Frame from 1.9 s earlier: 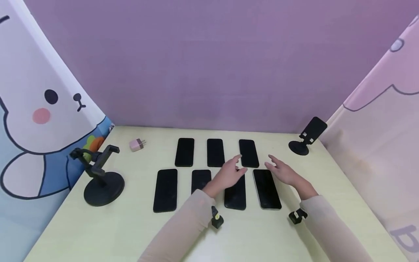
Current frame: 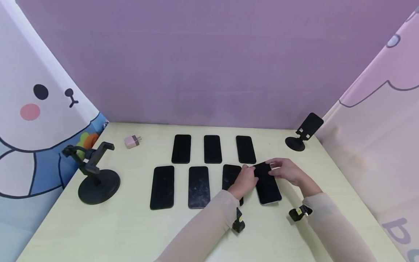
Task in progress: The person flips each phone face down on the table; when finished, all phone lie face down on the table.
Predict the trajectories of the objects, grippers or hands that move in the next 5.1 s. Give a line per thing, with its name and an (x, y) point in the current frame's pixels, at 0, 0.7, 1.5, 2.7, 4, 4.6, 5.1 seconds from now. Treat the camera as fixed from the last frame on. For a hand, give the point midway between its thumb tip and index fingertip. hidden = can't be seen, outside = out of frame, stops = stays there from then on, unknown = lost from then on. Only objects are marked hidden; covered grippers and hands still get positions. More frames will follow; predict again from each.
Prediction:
left hand: (255, 174) (261, 168) (260, 162) (257, 170) (223, 167) (224, 173) (224, 172)
right hand: (266, 168) (266, 164) (261, 168) (266, 173) (240, 171) (234, 173) (234, 173)

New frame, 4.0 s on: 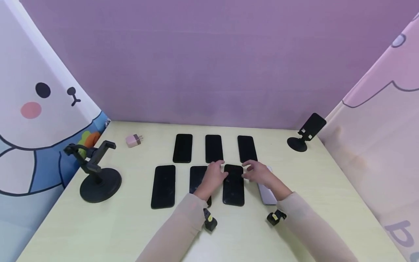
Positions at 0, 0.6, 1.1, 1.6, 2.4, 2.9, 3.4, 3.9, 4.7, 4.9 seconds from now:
left hand: (225, 167) (226, 173) (226, 172) (227, 172) (235, 165) (234, 161) (229, 165) (226, 168) (221, 170) (211, 167)
right hand: (242, 171) (235, 173) (236, 173) (237, 168) (238, 162) (236, 166) (235, 170) (234, 172) (231, 171) (224, 170)

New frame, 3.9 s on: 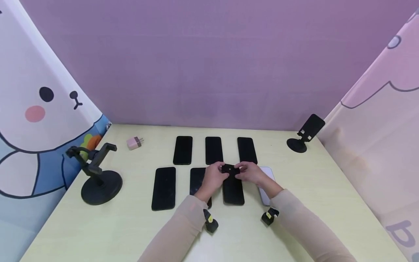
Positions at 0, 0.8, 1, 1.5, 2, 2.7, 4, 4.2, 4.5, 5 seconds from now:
left hand: (226, 169) (221, 171) (211, 169) (193, 174) (192, 175) (195, 174) (200, 163) (197, 163) (192, 167) (190, 173)
right hand: (234, 173) (231, 172) (224, 171) (204, 174) (201, 176) (204, 172) (201, 167) (200, 170) (200, 173) (200, 174)

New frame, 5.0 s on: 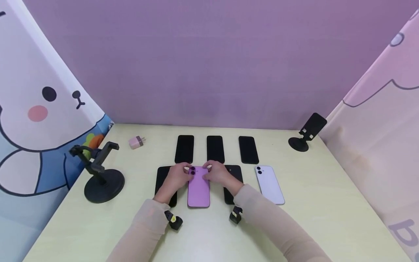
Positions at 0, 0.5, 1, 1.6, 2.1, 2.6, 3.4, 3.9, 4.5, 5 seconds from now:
left hand: (191, 172) (189, 172) (160, 170) (159, 172) (160, 173) (162, 172) (164, 162) (159, 165) (155, 172) (159, 168)
right hand: (202, 173) (201, 172) (175, 170) (169, 173) (170, 171) (169, 168) (166, 165) (164, 171) (166, 173) (171, 168)

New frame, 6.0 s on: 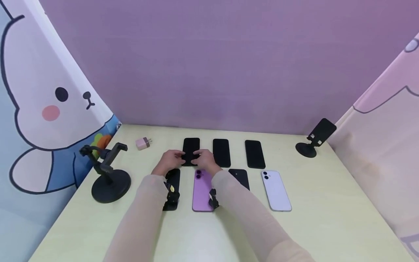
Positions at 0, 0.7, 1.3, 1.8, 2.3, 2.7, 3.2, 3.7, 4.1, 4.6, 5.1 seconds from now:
left hand: (183, 157) (185, 156) (192, 151) (194, 146) (188, 148) (185, 153) (184, 156) (202, 153) (215, 157) stops
right hand: (191, 157) (195, 152) (196, 147) (195, 148) (193, 154) (193, 158) (194, 159) (217, 155) (224, 158) stops

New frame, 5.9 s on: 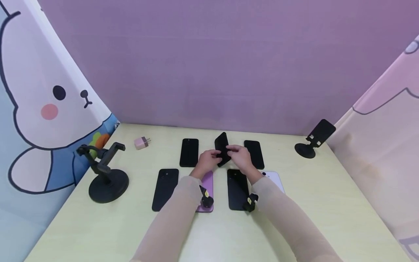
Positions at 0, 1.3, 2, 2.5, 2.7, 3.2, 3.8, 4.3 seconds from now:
left hand: (220, 155) (217, 151) (213, 156) (218, 156) (233, 155) (250, 160) stops
right hand: (226, 149) (222, 156) (220, 158) (226, 157) (241, 153) (257, 160) (257, 161) (259, 157)

